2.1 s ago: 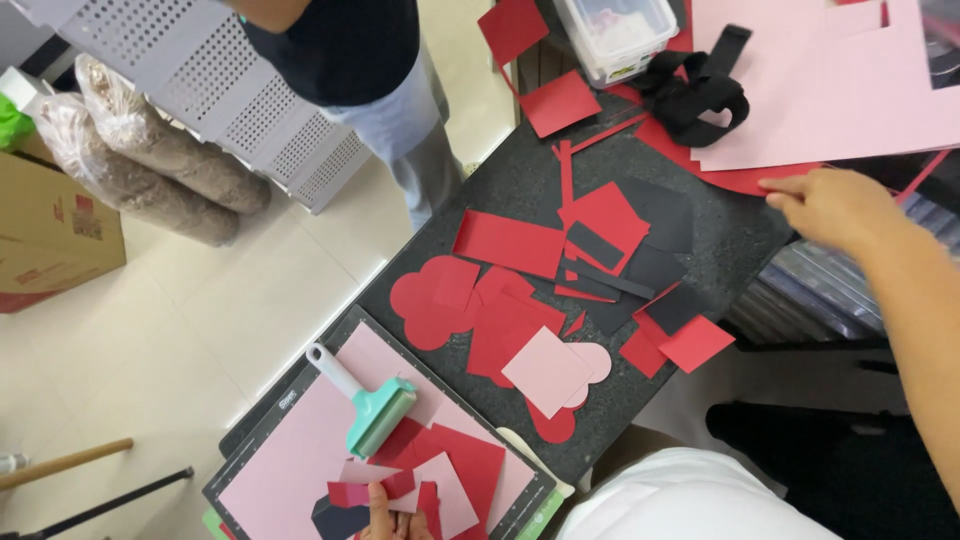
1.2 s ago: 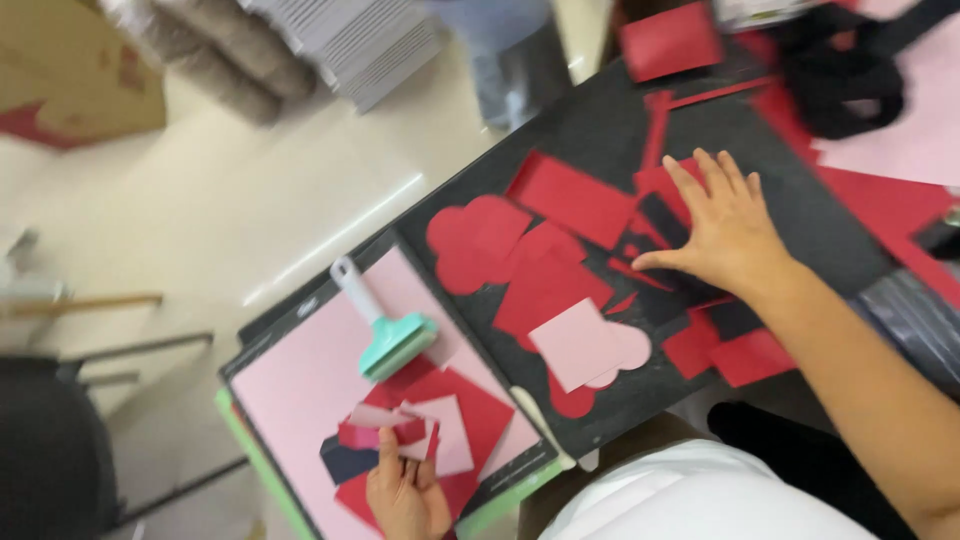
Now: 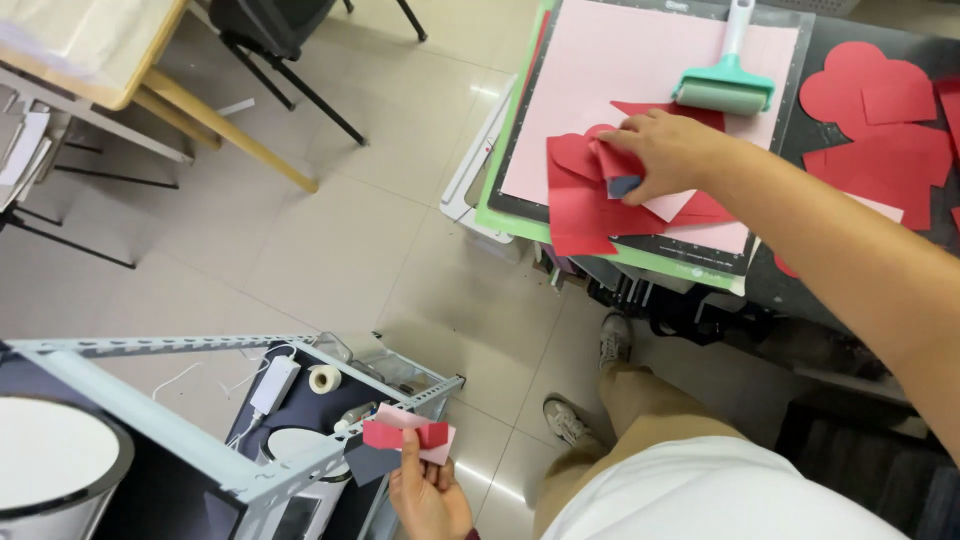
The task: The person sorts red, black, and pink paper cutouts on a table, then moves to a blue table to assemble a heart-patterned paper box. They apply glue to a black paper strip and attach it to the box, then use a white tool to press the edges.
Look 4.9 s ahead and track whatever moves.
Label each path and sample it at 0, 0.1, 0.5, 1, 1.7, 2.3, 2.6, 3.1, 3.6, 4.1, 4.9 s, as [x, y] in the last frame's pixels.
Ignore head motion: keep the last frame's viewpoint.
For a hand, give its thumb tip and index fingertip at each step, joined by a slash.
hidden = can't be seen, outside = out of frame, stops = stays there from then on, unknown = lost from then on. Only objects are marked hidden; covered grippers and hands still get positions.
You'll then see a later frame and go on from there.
red paper strip: [405, 435] [395, 449] [403, 452] [428, 398] [431, 401] [442, 396] [452, 383] [453, 378] [458, 380] [449, 377] [457, 363]
small pink paper rectangle: [415, 429] [405, 442] [410, 445] [438, 394] [441, 397] [450, 391] [460, 379] [461, 373] [467, 377] [459, 375] [466, 360]
black paper strip: [370, 461] [362, 476] [371, 478] [394, 418] [398, 423] [409, 416] [418, 399] [418, 390] [423, 389] [414, 386] [422, 375]
stack of red, pink and black paper cutouts: [648, 177] [637, 175] [658, 168] [657, 161] [631, 125] [659, 134] [653, 147] [644, 173] [657, 170] [641, 168] [650, 170]
left hand: [405, 435]/[420, 454] [393, 449]/[411, 485] [400, 451]/[422, 458] [425, 399]/[442, 438] [430, 401]/[450, 427] [440, 396]/[459, 432] [450, 382]/[467, 413] [450, 377]/[460, 416] [459, 378]/[469, 384] [450, 374]/[469, 409] [456, 361]/[473, 376]
right hand: [626, 200]/[599, 139] [636, 198]/[608, 140] [682, 140]/[659, 110] [631, 188]/[633, 129] [679, 147]/[630, 130] [736, 169]/[744, 129] [736, 190]/[740, 195] [741, 264]/[738, 263] [814, 246]/[782, 227] [698, 195]/[769, 159] [726, 215]/[776, 147]

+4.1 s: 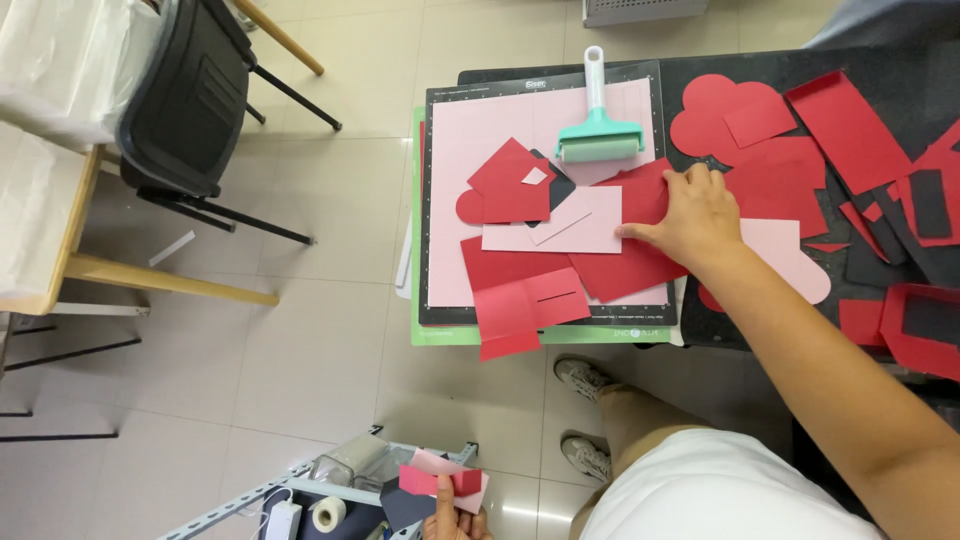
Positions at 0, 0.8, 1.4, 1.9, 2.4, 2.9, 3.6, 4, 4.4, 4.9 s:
red paper strip: [439, 482] [442, 467] [378, 361] [285, 275] [99, 267] outside outside outside outside outside
small pink paper rectangle: [449, 476] [451, 460] [390, 357] [306, 272] [125, 260] outside outside outside outside outside
black paper strip: [406, 505] [410, 494] [343, 382] [250, 284] [66, 283] outside outside outside outside outside
left hand: [439, 478]/[469, 508] [440, 465]/[462, 474] [379, 360]/[387, 380] [291, 271]/[294, 277] [108, 263]/[102, 296] outside outside outside outside outside
right hand: [615, 231]/[669, 176] [645, 248]/[668, 170] [575, 215]/[572, 176] [422, 301]/[406, 270] [449, 285]/[444, 248] [203, 265]/[185, 256] [15, 451]/[16, 451] outside outside outside

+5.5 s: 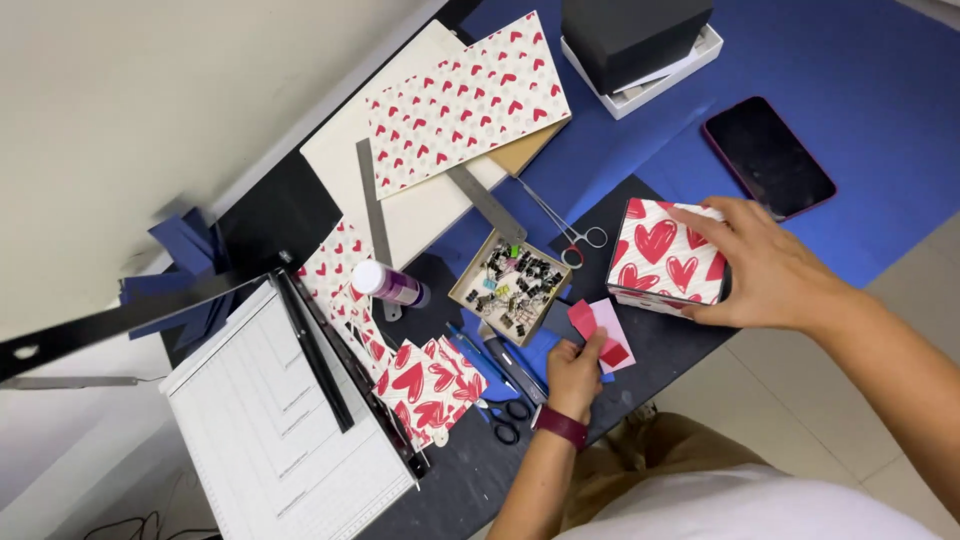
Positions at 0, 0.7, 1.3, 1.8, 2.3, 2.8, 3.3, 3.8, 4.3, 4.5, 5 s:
red paper strip: [597, 333] [560, 307] [555, 315] [555, 315] [555, 315] [555, 315] [555, 315] [555, 315] [546, 310] [556, 314] [758, 304]
small pink paper rectangle: [609, 333] [580, 318] [591, 302] stops
black paper strip: [562, 320] [533, 299] [553, 291] stops
heart-patterned box lid: [669, 252] [691, 246] [701, 230] [783, 15] [841, 55] stops
heart-patterned folding box: [657, 300] [683, 296] [711, 268] [704, 238] [708, 236] [693, 247] [691, 234] stops
left hand: [601, 327]/[582, 356] [572, 307]/[545, 324] [718, 290]/[647, 222] [699, 316]/[609, 240] [671, 296]/[649, 263] [673, 325]/[614, 287] [670, 302]/[600, 262] [646, 312]/[637, 320] [556, 325]/[553, 329] [574, 323]/[579, 320] [718, 329]/[700, 325]
right hand: [686, 316]/[676, 209] [727, 301]/[679, 204] [762, 251]/[687, 190] [833, 37]/outside [816, 119]/[817, 76] [801, 267]/[762, 232] [790, 277]/[742, 219] [696, 257]/[649, 263] [571, 278]/[560, 278] [623, 296]/[599, 273] [770, 291]/[772, 300]

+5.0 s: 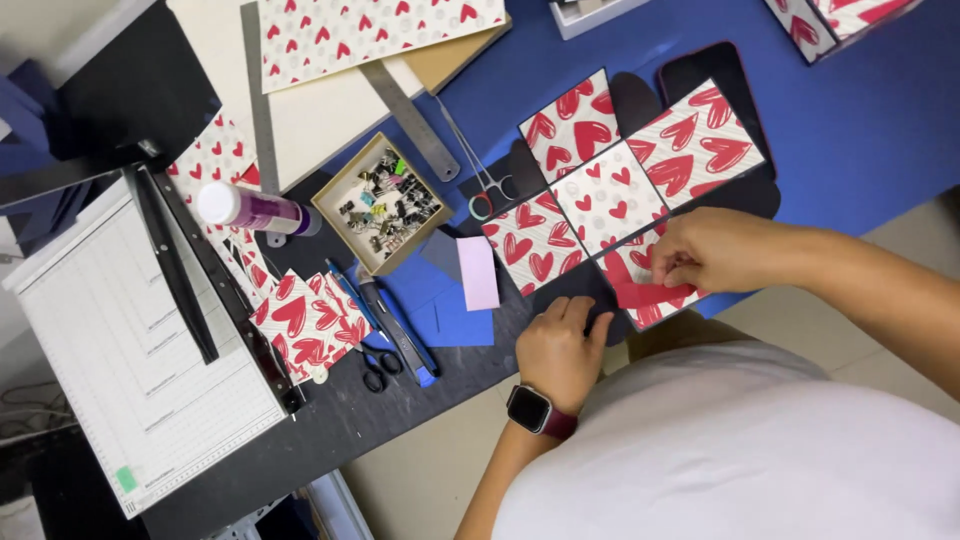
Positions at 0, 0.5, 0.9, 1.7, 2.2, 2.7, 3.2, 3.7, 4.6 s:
red paper strip: [654, 293] [660, 305] [664, 304] [479, 325] stops
black paper strip: [442, 252] [442, 252] [442, 252] [410, 265] [555, 239] [646, 249] [632, 239] [657, 252] [656, 298]
left hand: [606, 314]/[590, 306] [611, 314]/[617, 284] [471, 287]/[465, 279] [411, 283]/[415, 302] [526, 273]/[520, 279] [616, 234]/[614, 240] [666, 245]/[617, 217] [654, 279]/[628, 263] [621, 307]/[614, 300]
right hand: [668, 281]/[668, 291] [678, 285]/[664, 297] [673, 289]/[664, 300] [494, 329]/[488, 323] [597, 241]/[585, 200] [672, 254]/[660, 237] [665, 251]/[657, 251] [661, 256]/[645, 235] [682, 286]/[676, 275]

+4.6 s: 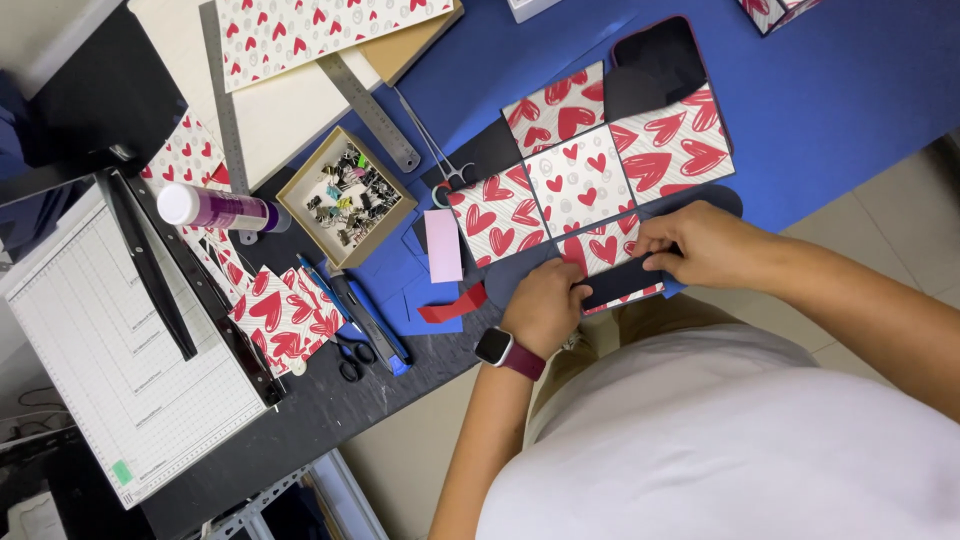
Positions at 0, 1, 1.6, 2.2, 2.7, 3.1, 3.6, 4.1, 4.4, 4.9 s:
black paper strip: [619, 280] [615, 290] [616, 288] [616, 288] [616, 287] [618, 286] [621, 286] [632, 240] [636, 204] [502, 215]
left hand: [589, 290]/[583, 284] [591, 314]/[580, 279] [591, 315]/[580, 280] [594, 312]/[582, 278] [589, 312]/[603, 289] [596, 314]/[597, 294] [602, 314]/[593, 289] [606, 262]/[591, 233] [590, 252]/[553, 205] [416, 287]/[419, 267]
right hand: [645, 268]/[640, 256] [657, 298]/[633, 259] [658, 297]/[630, 258] [656, 295]/[633, 259] [654, 295]/[636, 259] [657, 293]/[635, 259] [661, 305]/[636, 265] [661, 258]/[637, 218] [652, 217]/[631, 191] [535, 218]/[544, 256]

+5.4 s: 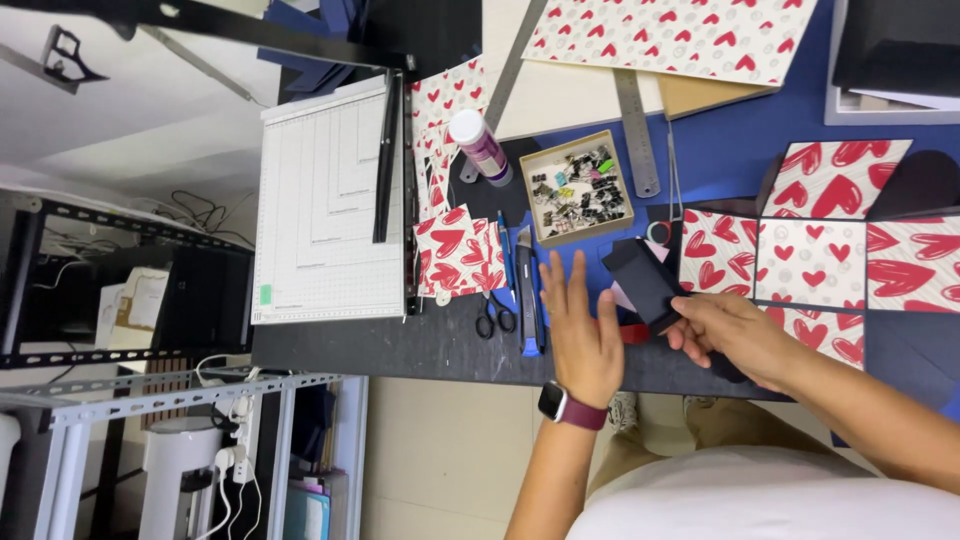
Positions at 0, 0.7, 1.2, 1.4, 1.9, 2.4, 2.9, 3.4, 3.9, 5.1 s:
black paper strip: [646, 283] [691, 268] [584, 358] [549, 369] [469, 385] [461, 416] [476, 354] [515, 333] [513, 346] [501, 360]
purple and white glue bottle: [480, 147] [480, 147] [480, 147] [480, 147] [480, 147] [479, 158] [470, 128] [526, 245] [532, 262] [529, 296]
left hand: [604, 292]/[577, 252] [560, 292]/[549, 245] [565, 323]/[556, 309] [519, 326]/[527, 326] [472, 375]/[468, 346] [463, 394]/[463, 390] [476, 358]/[478, 333] [507, 349]/[510, 312] [504, 360]/[508, 321] [503, 354]/[507, 322]
right hand: [674, 299]/[672, 344] [716, 298]/[718, 330] [616, 395]/[601, 382] [575, 405]/[561, 389] [501, 187]/[495, 114] [483, 196]/[484, 150] [460, 179]/[463, 128] [529, 279]/[514, 236] [532, 295]/[523, 250] [532, 334]/[522, 291]

